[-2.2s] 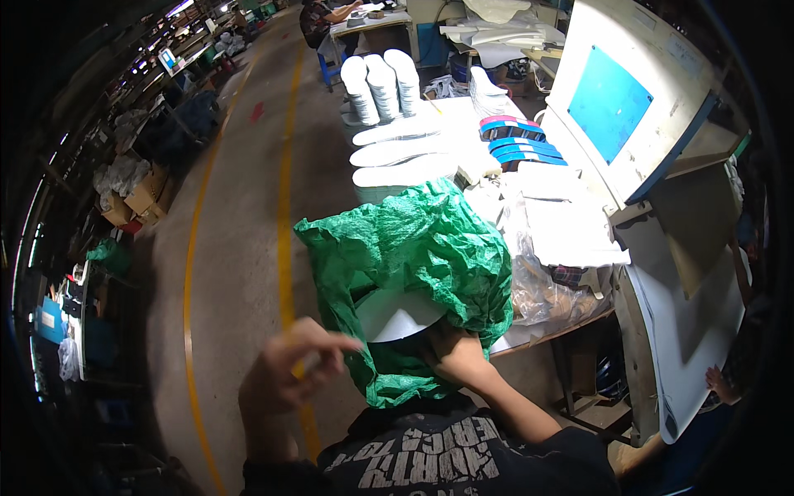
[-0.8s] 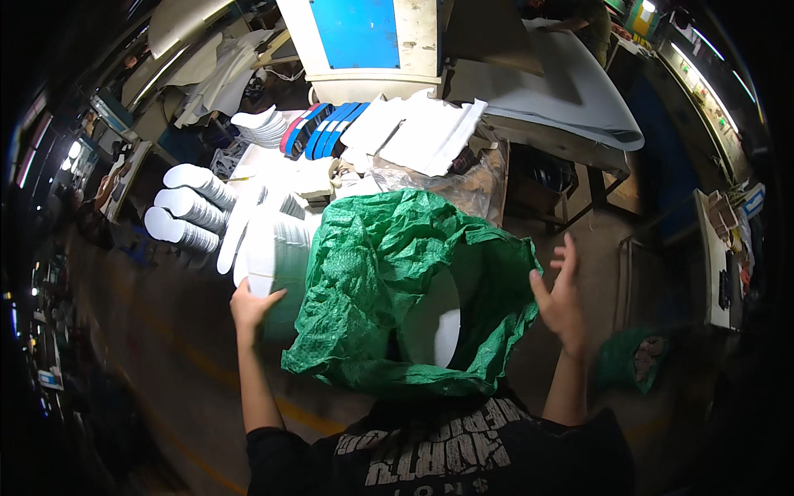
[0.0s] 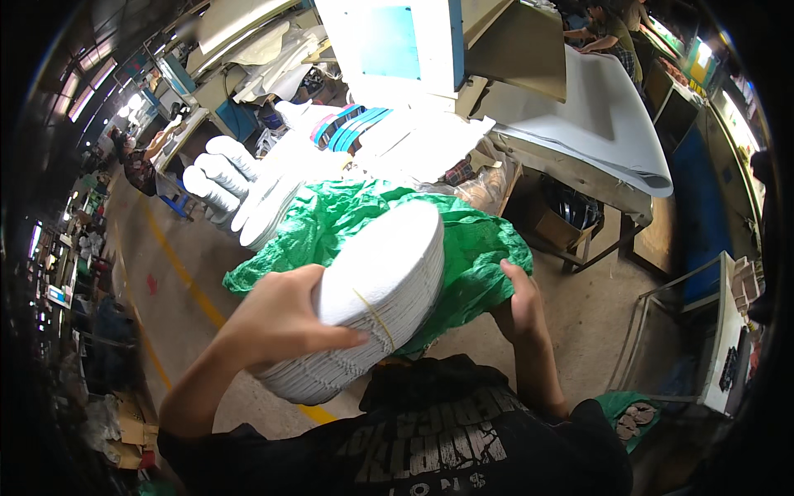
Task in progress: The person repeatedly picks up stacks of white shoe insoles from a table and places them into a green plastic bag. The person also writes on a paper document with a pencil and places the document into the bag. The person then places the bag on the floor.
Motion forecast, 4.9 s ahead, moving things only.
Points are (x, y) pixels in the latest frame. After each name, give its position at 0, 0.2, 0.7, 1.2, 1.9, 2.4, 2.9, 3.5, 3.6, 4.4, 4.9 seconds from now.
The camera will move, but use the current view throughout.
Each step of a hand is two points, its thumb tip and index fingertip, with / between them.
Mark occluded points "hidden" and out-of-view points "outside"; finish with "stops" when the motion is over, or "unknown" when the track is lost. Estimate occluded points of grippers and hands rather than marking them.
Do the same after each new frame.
green plastic bag: (385, 254) (414, 274) (367, 275) (362, 269) (376, 279) (371, 258) (361, 275) (310, 281) (309, 277) (216, 251) (216, 251)
stack of white insoles: (366, 298) (376, 287) (407, 250) (400, 250) (411, 215) hidden hidden (354, 300) (353, 300) (334, 303) (334, 303)
stack of white insoles: (270, 211) (270, 211) (270, 211) (270, 211) (270, 211) (270, 211) (270, 211) (270, 211) (270, 211) (264, 216) (381, 196)
left hand: (357, 338)/(321, 301) (389, 284)/(368, 277) (416, 253)/(381, 220) (412, 254)/(385, 209) (392, 253)/(399, 243) (373, 298)/(378, 294) (354, 295)/(356, 294) (195, 254)/(205, 235) (238, 218)/(232, 204) (260, 244)/(240, 217) (266, 328)/(263, 282)
right hand: (500, 267)/(484, 254) (470, 311)/(458, 283) (459, 292)/(446, 264) (429, 343)/(421, 337) (531, 171)/(505, 154) (389, 139)/(384, 129) (364, 142)/(357, 111) (380, 274)/(387, 267) (378, 269)/(384, 264) (281, 289)/(297, 248) (394, 245)/(422, 204)

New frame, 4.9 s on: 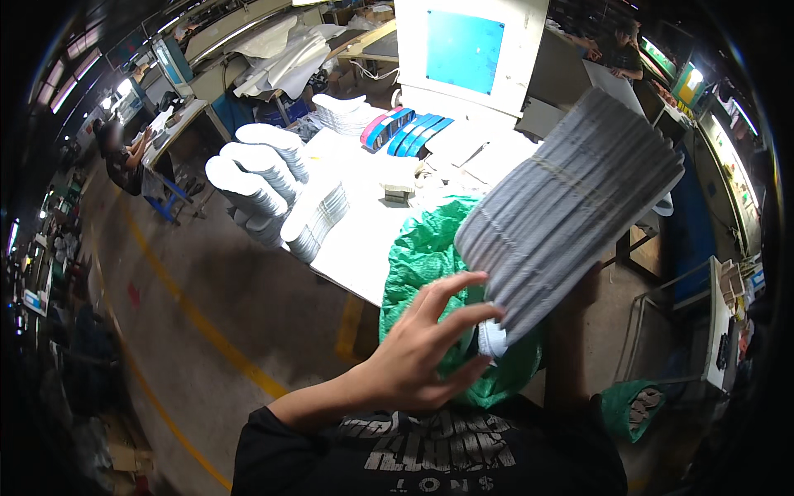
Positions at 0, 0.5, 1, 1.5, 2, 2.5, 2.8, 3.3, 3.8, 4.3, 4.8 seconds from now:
green plastic bag: (440, 273) (441, 285) (414, 273) (328, 264) (386, 282) (423, 258) (449, 248) (473, 270) (444, 272) (475, 272) (507, 221)
stack of white insoles: (564, 217) (585, 264) (474, 336) (446, 294) (389, 266) (409, 247) (415, 209) hidden hidden hidden hidden
left hand: (482, 366)/(495, 313) (367, 281)/(343, 220) (353, 317)/(360, 215) (263, 309)/(278, 199) (300, 325)/(336, 200) (332, 207)/(330, 108) (324, 209)/(332, 103) (415, 129)/(420, 57) (448, 112)/(453, 42) (411, 150)/(400, 107) outside
right hand: (586, 261)/(572, 224) (594, 281)/(562, 274) (510, 307)/(482, 311) (523, 281)/(489, 275) (415, 265)/(442, 250) (443, 261)/(458, 261) (571, 182)/(578, 151) (503, 256)/(490, 246) (467, 289)/(462, 276) (557, 286)/(584, 262) (684, 117)/(677, 105)

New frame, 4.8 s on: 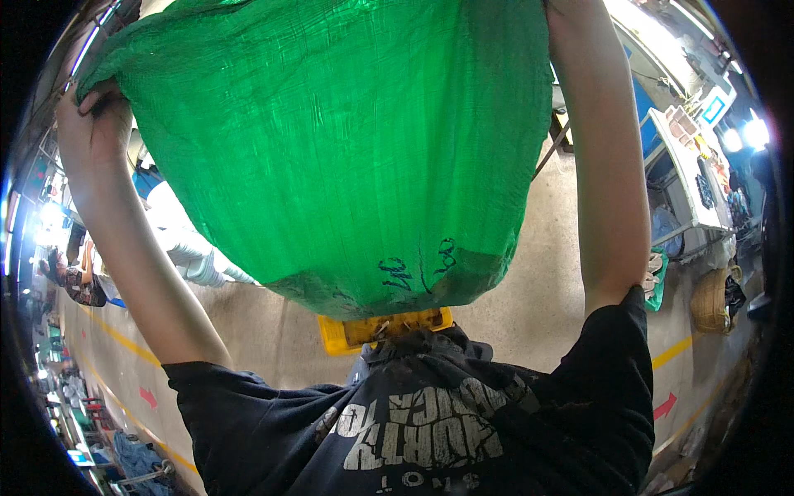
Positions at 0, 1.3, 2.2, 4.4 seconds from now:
green plastic bag: (360, 155) (406, 215) (358, 200) (279, 206)
left hand: (85, 73)/(83, 72) (412, 213)/(414, 198) (408, 221)/(419, 200) (243, 281)/(228, 269)
right hand: outside (444, 190)/(446, 202) (450, 211)/(425, 157) (251, 329)/(235, 321)

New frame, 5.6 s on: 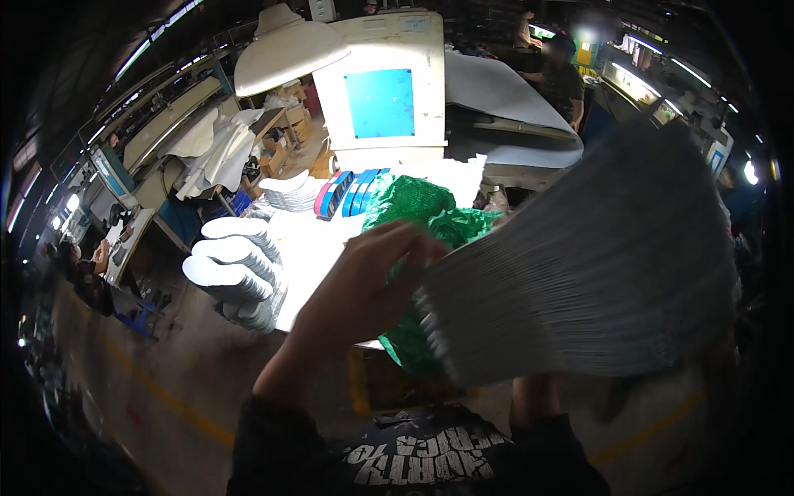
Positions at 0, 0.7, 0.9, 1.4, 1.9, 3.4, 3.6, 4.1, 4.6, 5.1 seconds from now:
green plastic bag: (428, 242) (459, 269) (461, 265) (448, 276) (448, 279) (503, 306) (503, 306) (503, 306) (459, 298) (477, 268)
stack of white insoles: (583, 279) (465, 258) (463, 267) (479, 284) (492, 288) (470, 268) (470, 268) (470, 268) (470, 268) hidden
stack of white insoles: (226, 278) (226, 278) (226, 278) (226, 278) (226, 278) (263, 215) (497, 191) (506, 295) (558, 252) (505, 267)
left hand: (419, 255)/(423, 256) (448, 246)/(449, 210) (419, 323)/(417, 292) (335, 272)/(337, 245) (393, 296)/(382, 271) (292, 256)/(306, 200) (428, 251)/(455, 178) (536, 259)/(539, 237) (465, 209)/(488, 193) (484, 171)/(531, 159)
right hand: (473, 340)/(457, 309) (492, 272)/(480, 266) (490, 263)/(474, 260) (495, 271)/(462, 277) (495, 302)/(499, 286) (568, 263)/(560, 254) (636, 216)/(586, 196) (572, 349)/(546, 272) (612, 282)/(583, 285) (534, 296)/(524, 282)

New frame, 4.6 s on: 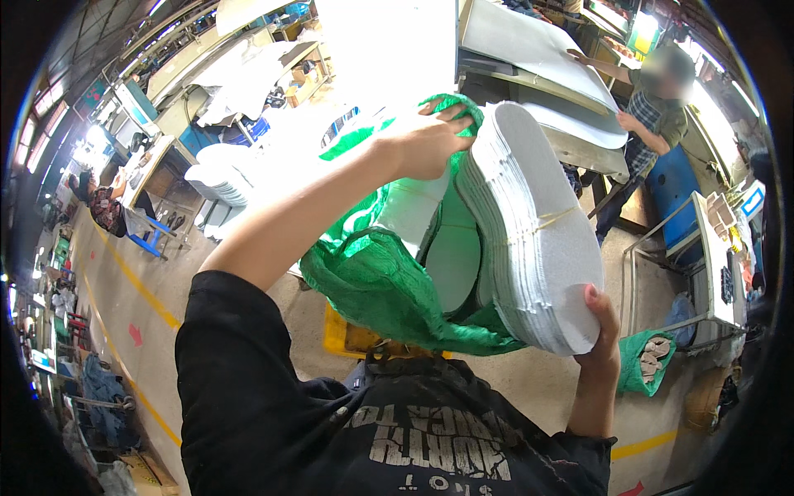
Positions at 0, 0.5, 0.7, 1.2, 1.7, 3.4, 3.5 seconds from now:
green plastic bag: (397, 254) (419, 223) (394, 218) (394, 218) (391, 207) (445, 206) (445, 206)
stack of white insoles: (533, 229) (461, 230) (439, 232) (453, 190) (454, 210) (458, 189) (458, 189)
stack of white insoles: (220, 182) (220, 182) (220, 182) (220, 182) (211, 170) (154, 168) (162, 165)
left hand: (433, 154)/(466, 142) (456, 113)/(520, 107) (484, 163)/(526, 159) (473, 258)/(475, 231) (224, 174)/(202, 166) (99, 216)/(98, 208) (101, 194)/(102, 184)
right hand: (590, 290)/(560, 280) (476, 276)/(486, 255) (447, 304)/(470, 237) (495, 306)/(506, 275) (469, 284)/(482, 247) (557, 265)/(566, 214) (551, 273)/(585, 172)

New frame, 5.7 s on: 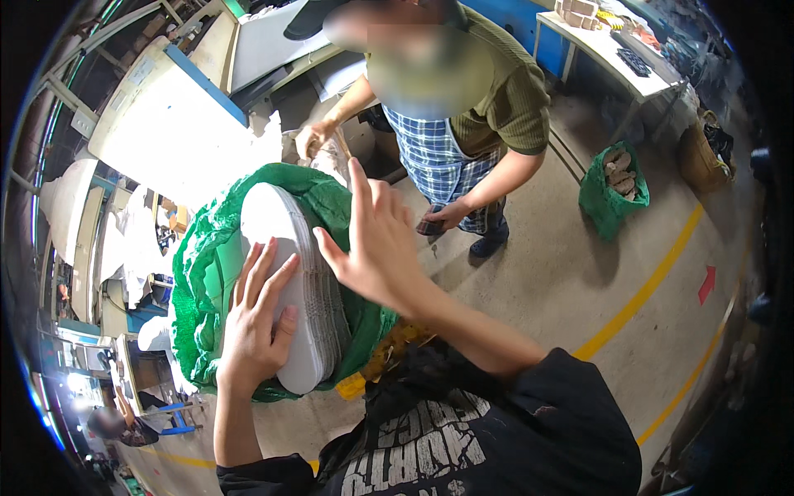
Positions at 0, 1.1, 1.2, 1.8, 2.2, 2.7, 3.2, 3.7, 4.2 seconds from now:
green plastic bag: (279, 279) (302, 288) (294, 298) (253, 334) (271, 315) (266, 310) (272, 297) (272, 294) (211, 328)
stack of white insoles: (292, 285) (271, 307) (267, 311) (277, 277) (277, 277) hidden hidden hidden hidden
left hand: (287, 312)/(292, 262) (345, 376)/(328, 333) (345, 372)/(333, 319) (211, 406)/(200, 396) (194, 397)/(188, 388) (191, 386)/(185, 375) (202, 385)/(197, 375) (175, 358)/(168, 348) (174, 354)/(148, 328)
right hand: (327, 237)/(346, 187) (385, 409)/(382, 405) (383, 406)/(392, 415) (328, 375)/(300, 328) (314, 334)/(303, 302) (307, 315)/(304, 278) (317, 315)/(313, 277) (319, 320)/(311, 285) (213, 388)/(233, 359)

